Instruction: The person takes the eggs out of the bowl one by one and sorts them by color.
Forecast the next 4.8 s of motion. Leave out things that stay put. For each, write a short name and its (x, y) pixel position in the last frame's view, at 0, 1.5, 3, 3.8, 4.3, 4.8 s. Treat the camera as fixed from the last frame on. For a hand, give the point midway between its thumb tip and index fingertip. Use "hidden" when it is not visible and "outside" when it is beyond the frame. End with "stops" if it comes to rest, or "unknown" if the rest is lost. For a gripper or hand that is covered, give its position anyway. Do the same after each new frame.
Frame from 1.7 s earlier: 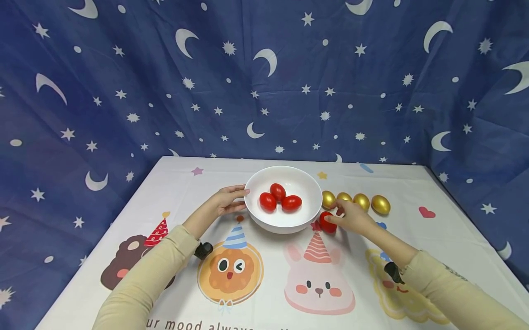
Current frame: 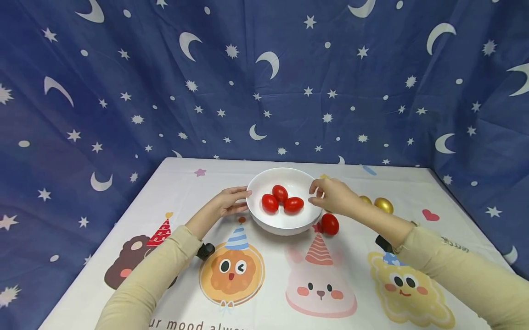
right hand: (310, 200) (290, 196) (291, 211) (292, 210) (287, 208) (283, 203)

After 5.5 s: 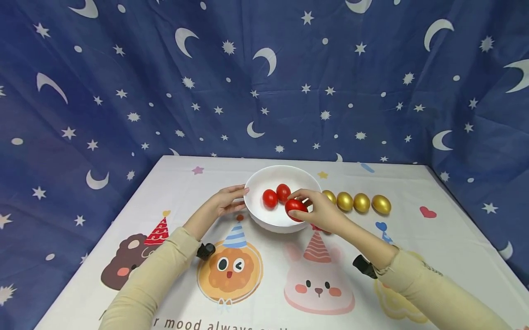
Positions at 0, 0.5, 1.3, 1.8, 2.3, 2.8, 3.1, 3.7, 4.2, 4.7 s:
red egg: (296, 210) (308, 214) (342, 219) (349, 219) (348, 220) stops
right hand: (289, 208) (302, 212) (335, 215) (342, 214) (341, 215) (341, 215) (342, 215) (344, 214) (346, 214) (339, 204)

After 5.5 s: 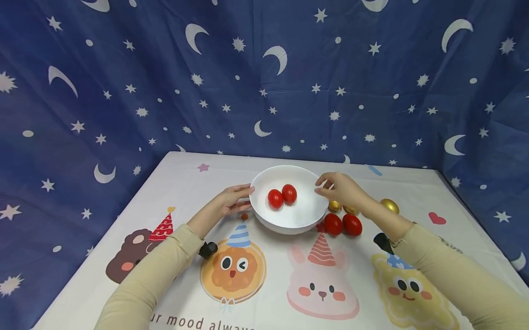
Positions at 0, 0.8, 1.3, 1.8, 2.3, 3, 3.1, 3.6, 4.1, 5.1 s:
red egg: (289, 193) (289, 193) (289, 193) (289, 193) (289, 195) (298, 191) (299, 191) (294, 187) (305, 186) (315, 193)
right hand: (315, 191) (288, 178) (283, 182) (281, 184) (284, 190) (290, 191) (291, 192) (288, 186) (298, 184) (314, 188)

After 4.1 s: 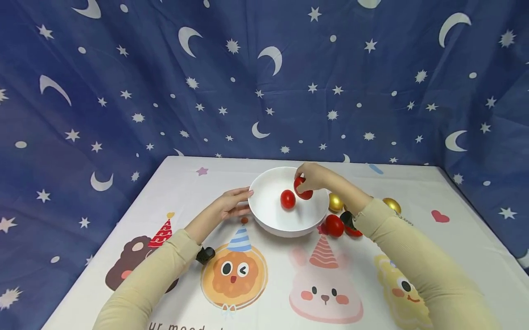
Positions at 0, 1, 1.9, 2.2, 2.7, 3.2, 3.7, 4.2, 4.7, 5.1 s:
red egg: (303, 188) (314, 195) (337, 205) (348, 211) (362, 218) (372, 220) (376, 227) (373, 227) stops
right hand: (296, 186) (313, 190) (336, 199) (347, 203) (361, 210) (368, 212) (370, 222) (367, 221) (368, 220) (370, 214)

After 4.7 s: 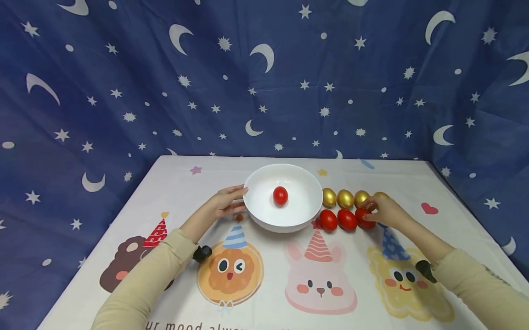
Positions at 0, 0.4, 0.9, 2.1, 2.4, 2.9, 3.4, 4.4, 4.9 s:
right hand: (361, 214) (362, 208) (356, 204) (324, 201) (312, 197) (292, 188) (277, 175) (269, 176) (271, 188)

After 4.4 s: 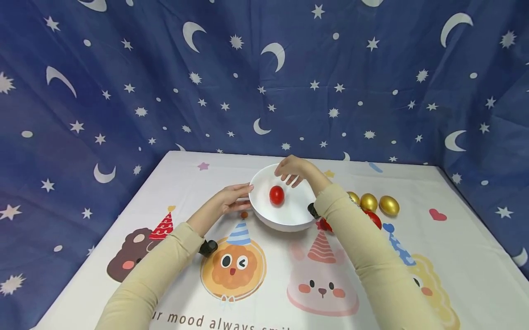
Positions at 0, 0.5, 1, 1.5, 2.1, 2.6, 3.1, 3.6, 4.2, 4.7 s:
red egg: (277, 195) (286, 194) (289, 195) (292, 191) (290, 186) (285, 177) (284, 175) (291, 185) (318, 193) (340, 198)
right hand: (276, 175) (277, 187) (284, 197) (285, 193) (285, 183) (283, 174) (283, 171) (291, 181) (318, 191) (339, 196)

